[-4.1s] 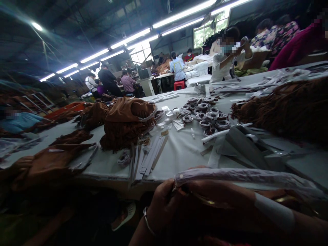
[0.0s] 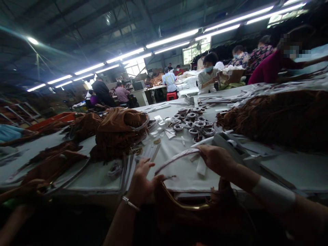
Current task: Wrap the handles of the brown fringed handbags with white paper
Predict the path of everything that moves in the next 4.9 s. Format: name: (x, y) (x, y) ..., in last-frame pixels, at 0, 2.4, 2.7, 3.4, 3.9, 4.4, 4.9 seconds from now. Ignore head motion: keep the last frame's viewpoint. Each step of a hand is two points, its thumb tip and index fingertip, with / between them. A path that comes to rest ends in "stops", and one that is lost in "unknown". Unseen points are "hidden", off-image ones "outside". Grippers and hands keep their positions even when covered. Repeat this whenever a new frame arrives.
brown fringed handbag: (192, 217) hidden hidden (185, 201) (186, 200) (188, 198) (194, 198)
coiled paper-wrapped strap: hidden (182, 156) (178, 156) (183, 175) (185, 165) (186, 167) (184, 174)
left hand: (163, 173)/(157, 165) (189, 167)/(187, 164) (177, 150)/(178, 159) (185, 157)/(181, 162) (186, 162)/(186, 163) (186, 161)/(183, 167) (185, 167)/(187, 181)

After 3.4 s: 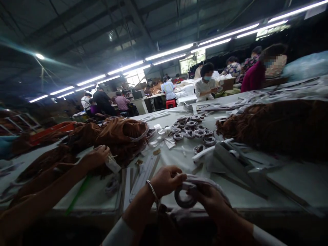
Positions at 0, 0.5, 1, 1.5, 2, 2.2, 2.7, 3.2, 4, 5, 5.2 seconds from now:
brown fringed handbag: (190, 229) (190, 227) (192, 225) (199, 224) (201, 220) (201, 224) (200, 229) (195, 229) (188, 231) stops
coiled paper-wrapped strap: (186, 195) (188, 183) (188, 185) (187, 194) (182, 183) (182, 179) (179, 181) stops
left hand: (187, 174)/(183, 178) (188, 180)/(188, 180) (188, 179)/(186, 185) (187, 186)/(190, 202) (179, 176)/(182, 188) (180, 171)/(183, 181) (179, 170)/(183, 178) unknown
right hand: (189, 190)/(184, 183) (197, 175)/(193, 170) (202, 200)/(188, 186) (191, 196)/(187, 193) (221, 168)/(217, 164) (236, 182)/(233, 182) (240, 190)/(239, 191) (222, 181)/(229, 188) (200, 206)/(206, 216) (199, 201)/(204, 206) (191, 194)/(195, 203)

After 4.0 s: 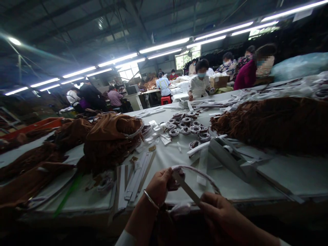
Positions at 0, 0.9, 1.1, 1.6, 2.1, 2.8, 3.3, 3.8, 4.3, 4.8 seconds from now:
brown fringed handbag: (184, 226) (184, 229) (186, 227) (186, 222) (193, 220) (198, 216) (201, 222) (202, 224) (201, 225) (202, 228)
coiled paper-wrapped strap: (174, 180) (176, 178) (177, 179) (177, 180) (181, 182) (187, 188) (193, 192) (194, 196) stops
white paper strip: (189, 189) (191, 188) (187, 189) (192, 193) (183, 164) (174, 184) (197, 167) (203, 178) (186, 186) (187, 187)
left hand: (174, 167)/(180, 175) (175, 167)/(177, 168) (176, 168)/(180, 172) (176, 170)/(178, 179) (182, 176)/(182, 188) (191, 183)/(191, 190) (198, 183)/(198, 194) (198, 189)/(199, 203) (190, 189)/(192, 200) (193, 195)/(191, 202)
right hand: (196, 201)/(201, 210) (195, 196)/(200, 200) (188, 190)/(191, 197) (194, 200)/(177, 184) (181, 170)/(184, 176) (183, 178)/(189, 183) (189, 168)/(193, 176) (189, 183)/(204, 185) (215, 174)/(233, 176) (186, 189)/(192, 198)

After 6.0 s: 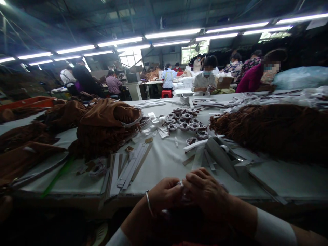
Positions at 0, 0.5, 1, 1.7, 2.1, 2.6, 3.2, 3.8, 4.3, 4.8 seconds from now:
brown fringed handbag: (190, 227) (207, 213) (213, 204) (202, 219) (192, 222) (192, 224) (193, 222) (188, 225) outside hidden
coiled paper-wrapped strap: (186, 195) (187, 182) (191, 179) (188, 174) (178, 169) (178, 168) (182, 170) (182, 175) (193, 181) (248, 196)
white paper strip: (182, 185) (185, 178) (190, 175) (190, 173) (184, 174) (182, 174) (185, 173) (180, 170) (180, 168) (228, 163)
left hand: (187, 186)/(184, 195) (189, 178)/(185, 188) (193, 176)/(190, 184) (189, 177)/(188, 182) (184, 182)/(186, 180) (181, 183)/(185, 177) (184, 179)/(185, 184) (189, 178)/(181, 175) (195, 180)/(186, 173) (286, 200)/(219, 174)
right hand: (188, 192)/(184, 189) (224, 157)/(220, 152) (248, 159)/(247, 161) (202, 177)/(204, 185) (186, 178)/(188, 185) (184, 176)/(190, 186) (186, 177)/(183, 180) (187, 185)/(187, 193) outside (310, 232)/(298, 208)

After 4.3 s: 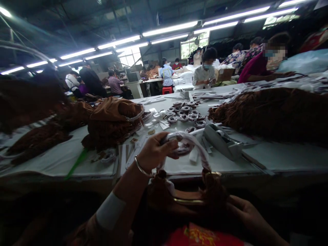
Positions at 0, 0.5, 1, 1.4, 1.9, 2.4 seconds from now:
brown fringed handbag: (184, 208) (186, 191) stops
coiled paper-wrapped strap: (181, 144) (205, 133) (199, 143) (202, 149) (196, 158) (194, 160)
white paper strip: (172, 136) (192, 114) (191, 131) (193, 138) (191, 147) (189, 147)
left hand: (181, 140)/(177, 141) (213, 121)/(193, 128) (194, 134)/(186, 130) (191, 142)/(186, 147) (177, 150)/(175, 147) (192, 154)/(180, 156)
right hand: (223, 203)/(221, 210) (255, 162)/(251, 151) (193, 139)/(197, 134) (197, 144)/(202, 141) (194, 151)/(197, 149) (191, 151)/(182, 139)

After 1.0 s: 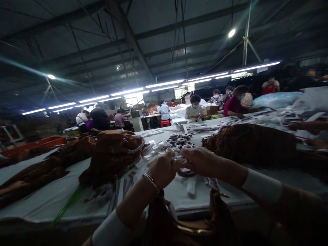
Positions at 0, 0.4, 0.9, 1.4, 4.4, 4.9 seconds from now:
brown fringed handbag: (189, 229) (191, 236) (188, 233) (189, 231) (246, 129) (246, 129)
coiled paper-wrapped strap: (186, 167) (189, 172) (186, 181) (183, 181) hidden hidden
white paper strip: (179, 159) (182, 164) (182, 172) (178, 170) hidden hidden
left hand: (181, 160)/(177, 158) (179, 167)/(177, 171) (170, 174)/(169, 172) (181, 176)/(173, 179) (187, 164)/(185, 170) (169, 199)/(171, 199)
right hand: (181, 165)/(184, 161) (186, 169)/(190, 167) (185, 175)/(186, 173) (180, 174)/(173, 164) (278, 128)/(273, 132) (197, 190)/(194, 183)

